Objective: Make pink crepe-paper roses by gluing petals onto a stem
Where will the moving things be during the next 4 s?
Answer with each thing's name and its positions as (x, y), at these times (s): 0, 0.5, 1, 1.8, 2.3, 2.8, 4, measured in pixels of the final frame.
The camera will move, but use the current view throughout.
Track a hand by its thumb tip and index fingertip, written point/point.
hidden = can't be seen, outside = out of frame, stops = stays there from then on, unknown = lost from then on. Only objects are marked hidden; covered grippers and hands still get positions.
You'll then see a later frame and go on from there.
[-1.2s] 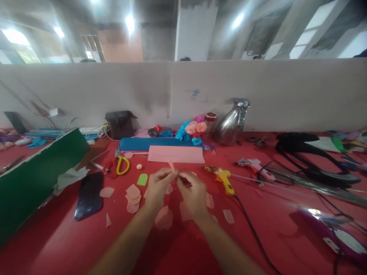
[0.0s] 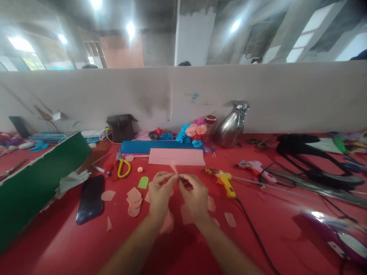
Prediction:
pink crepe-paper rosebud on stem: (174, 170) (175, 169) (174, 169) (179, 177) (178, 176) (177, 176) (137, 150)
left hand: (177, 176)/(176, 175) (174, 173)/(174, 174) (178, 176)/(179, 174) (179, 179)/(178, 178) (178, 178)/(177, 177) (178, 179)/(175, 179) (142, 158)/(140, 161)
right hand: (179, 179)/(177, 177) (179, 179)/(176, 177) (178, 179)/(176, 178) (179, 180)/(173, 177) (179, 181)/(172, 177) (177, 181)/(171, 177) (170, 186)/(169, 187)

